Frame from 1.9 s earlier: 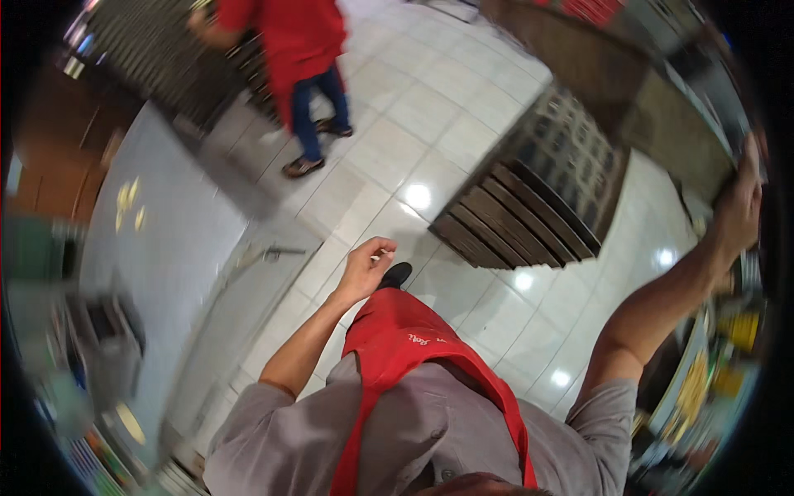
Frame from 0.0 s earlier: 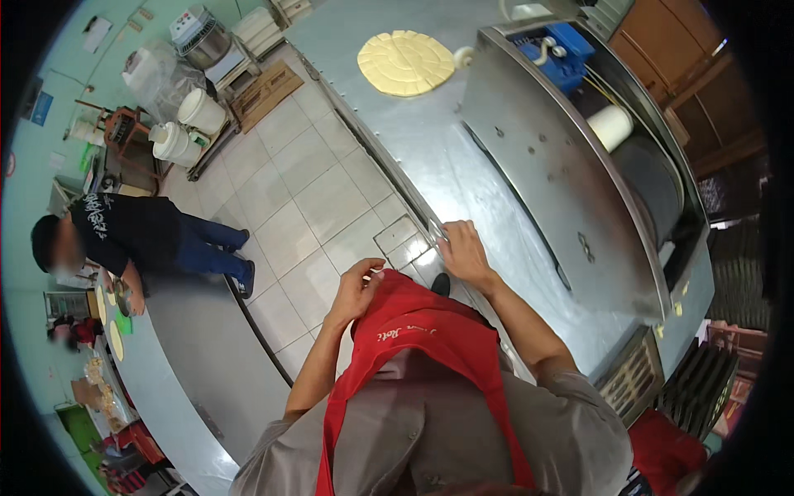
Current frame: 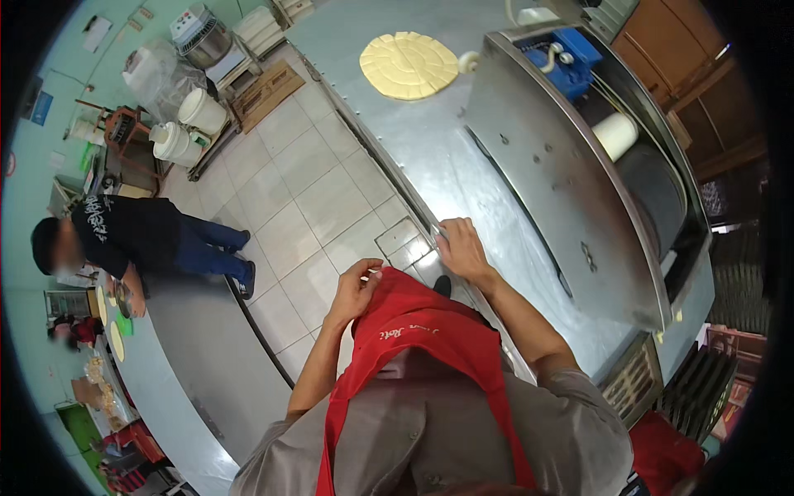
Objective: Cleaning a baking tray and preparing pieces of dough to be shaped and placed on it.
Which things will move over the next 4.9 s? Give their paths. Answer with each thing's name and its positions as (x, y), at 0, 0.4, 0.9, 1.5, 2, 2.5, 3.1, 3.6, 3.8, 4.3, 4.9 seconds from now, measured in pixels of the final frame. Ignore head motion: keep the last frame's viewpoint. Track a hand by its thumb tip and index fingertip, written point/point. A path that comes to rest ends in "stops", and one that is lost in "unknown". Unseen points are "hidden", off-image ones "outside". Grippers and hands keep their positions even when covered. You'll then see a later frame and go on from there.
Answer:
small dough piece: hidden (362, 63) (383, 52) (378, 90) (380, 78) hidden hidden hidden hidden hidden hidden
small dough piece: hidden hidden (388, 35) (388, 35) (393, 43) (374, 43) (420, 115) (428, 114) (428, 114) (428, 114) hidden
small dough piece: hidden hidden hidden hidden hidden hidden (405, 62) (401, 77) (363, 83) hidden hidden
small dough piece: hidden hidden hidden hidden hidden (414, 50) (414, 50) (414, 50) (420, 51) (407, 68) (407, 126)
left hand: (382, 279)/(383, 267) (354, 144)/(358, 136) (386, 56)/(383, 48) (395, 94)/(389, 110) (400, 66)/(398, 59) (398, 67)/(383, 76) (406, 69)/(409, 60) (409, 65)/(400, 75) (422, 61)/(418, 61) (409, 63)/(406, 70) (418, 127)/(428, 121)
right hand: (441, 241)/(446, 230) (429, 195)/(437, 187) (418, 182)/(428, 181) (385, 106)/(392, 106) (383, 102)/(386, 97) (382, 69)/(381, 72) (420, 139)/(437, 131) (391, 70)/(398, 71) (368, 79)/(365, 77) (399, 75)/(416, 73) (393, 131)/(404, 132)

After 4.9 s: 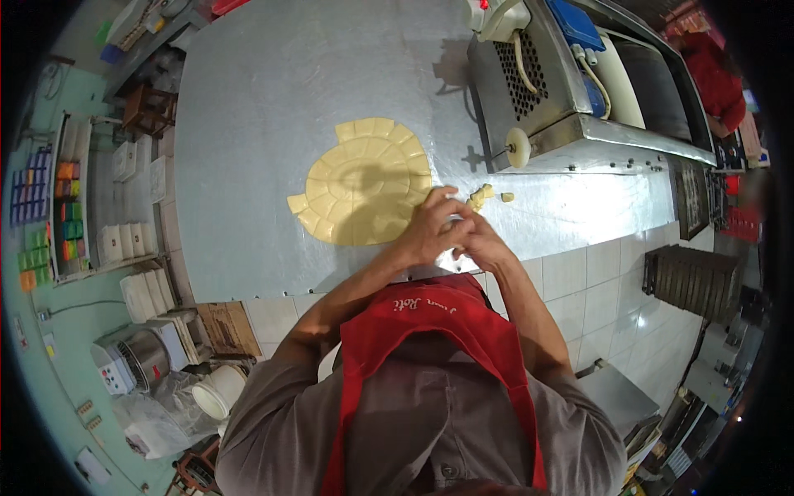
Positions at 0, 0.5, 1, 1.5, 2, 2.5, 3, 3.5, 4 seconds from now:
small dough piece: (345, 131) (330, 126) (388, 196) (388, 215) hidden hidden hidden hidden hidden
small dough piece: (296, 203) (296, 203) (296, 203) (277, 194) (422, 201) hidden hidden hidden hidden
handful of dough pieces: hidden (520, 212) (520, 212) (520, 212) (520, 212) (507, 205) (644, 164) hidden hidden
handful of dough pieces: hidden hidden (479, 201) (479, 201) (479, 201) (467, 194) (490, 237) (639, 216) (653, 67)
left hand: (455, 207)/(450, 190) (338, 125)/(330, 119) (380, 170)/(379, 187) (284, 194)/(279, 193) (416, 186)/(410, 200) (466, 210)/(455, 191) (476, 242)/(472, 230) (585, 217)/(575, 200) (620, 57)/(608, 46)
right hand: (444, 234)/(442, 219) (447, 205)/(453, 182) (396, 203)/(392, 201) (383, 219)/(384, 215) (418, 208)/(416, 205) (506, 212)/(515, 196) (638, 169)/(639, 135) (611, 71)/(604, 49) (659, 79)/(651, 51)

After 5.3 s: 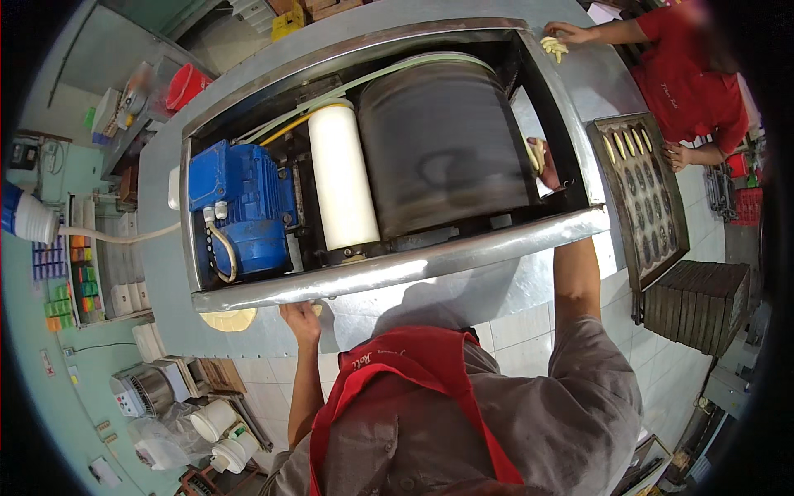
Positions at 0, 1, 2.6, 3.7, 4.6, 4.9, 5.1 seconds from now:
handful of dough pieces: hidden (307, 306) (365, 168) hidden hidden hidden hidden
small dough piece: hidden hidden hidden hidden (325, 305) (331, 351) hidden
left hand: (299, 297)/(290, 286) (318, 281)/(311, 268) (375, 148)/(382, 103) (253, 301)/(241, 301) (309, 297)/(320, 300) (295, 280)/(299, 281) (293, 264)/(284, 266)
right hand: (548, 159)/(541, 154) (342, 304)/(348, 292) (571, 122)/(547, 124) (589, 104)/(583, 105) (321, 316)/(317, 300) (322, 347)/(326, 347) (334, 329)/(333, 324)

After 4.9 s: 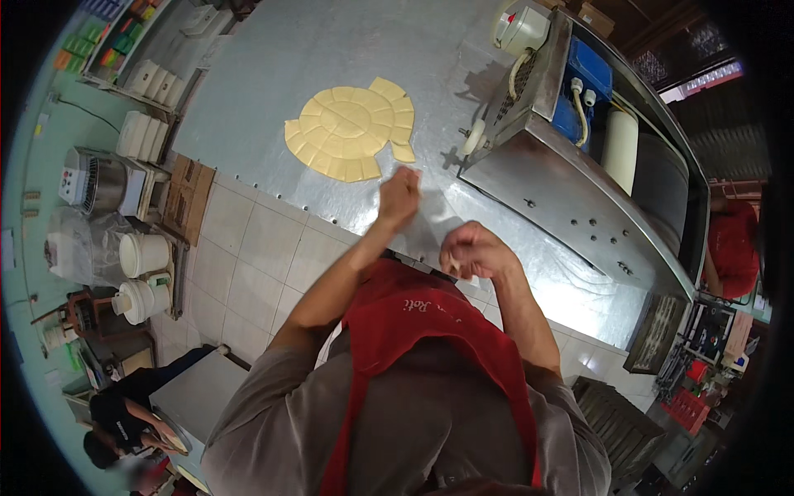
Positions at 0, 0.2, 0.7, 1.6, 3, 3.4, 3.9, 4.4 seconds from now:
small dough piece: (403, 153) (408, 152) (437, 211) hidden hidden hidden hidden hidden
small dough piece: hidden hidden hidden hidden (444, 209) (473, 235) hidden hidden
small dough piece: hidden hidden hidden hidden hidden hidden (436, 205) (447, 250)
left hand: (418, 172)/(413, 176) (412, 157)/(399, 152) (444, 191)/(431, 206) (439, 168)/(435, 184) (450, 193)/(436, 208) (457, 210)/(444, 193) (429, 188)/(431, 197) (426, 150)/(423, 151)
right hand: (451, 254)/(445, 257) (440, 245)/(437, 239) (437, 212)/(436, 205) (448, 207)/(457, 187) (446, 213)/(443, 210) (457, 257)/(455, 235) (436, 212)/(445, 187) (454, 246)/(439, 244)

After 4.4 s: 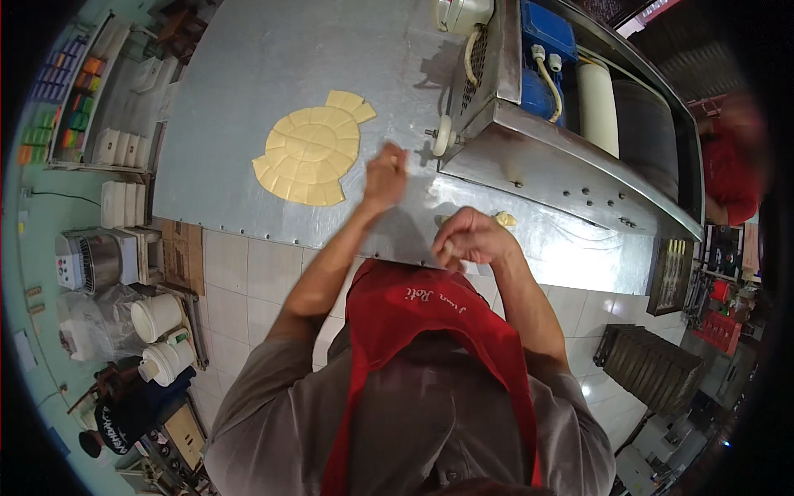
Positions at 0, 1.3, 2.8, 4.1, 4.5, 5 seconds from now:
handful of dough pieces: hidden hidden hidden (469, 215) (472, 218) (622, 127)
handful of dough pieces: hidden hidden hidden (442, 211) (441, 209) (410, 211)
left hand: (402, 151)/(399, 152) (458, 212)/(452, 206) (391, 188)/(387, 193) (442, 218)/(436, 196) (443, 222)/(441, 206) (417, 212)/(408, 205)
right hand: (452, 247)/(438, 247) (452, 247)/(450, 235) (445, 264)/(436, 263) (461, 241)/(463, 236) (470, 227)/(481, 212) (625, 143)/(625, 127)

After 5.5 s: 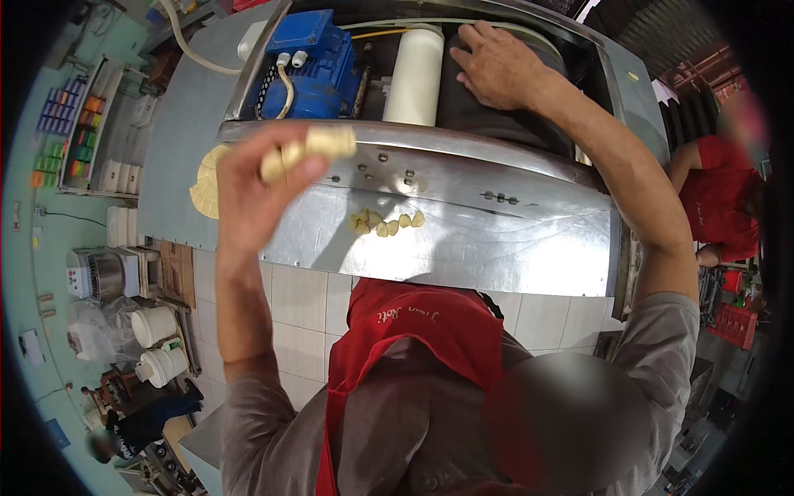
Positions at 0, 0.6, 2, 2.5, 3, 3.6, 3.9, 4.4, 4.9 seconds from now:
handful of dough pieces: (404, 222) (404, 222) (404, 222) (404, 222) (404, 222) (404, 222) (404, 222) (386, 228) (394, 220)
left hand: (327, 156)/(323, 137) (424, 76)/(435, 53) (346, 238)/(332, 229) (340, 243)/(336, 231) (340, 230)/(335, 223) (350, 241)/(339, 228) (364, 240)/(354, 233) (373, 227)/(380, 204) (379, 224)/(381, 211)
right hand: (459, 77)/(458, 56) (615, 111)/(610, 106) (559, 148)/(551, 149) (584, 138)/(567, 134) (568, 166)/(576, 168) (593, 176)/(602, 172) (479, 243)/(487, 234) (412, 233)/(408, 208) (397, 232)/(415, 221)

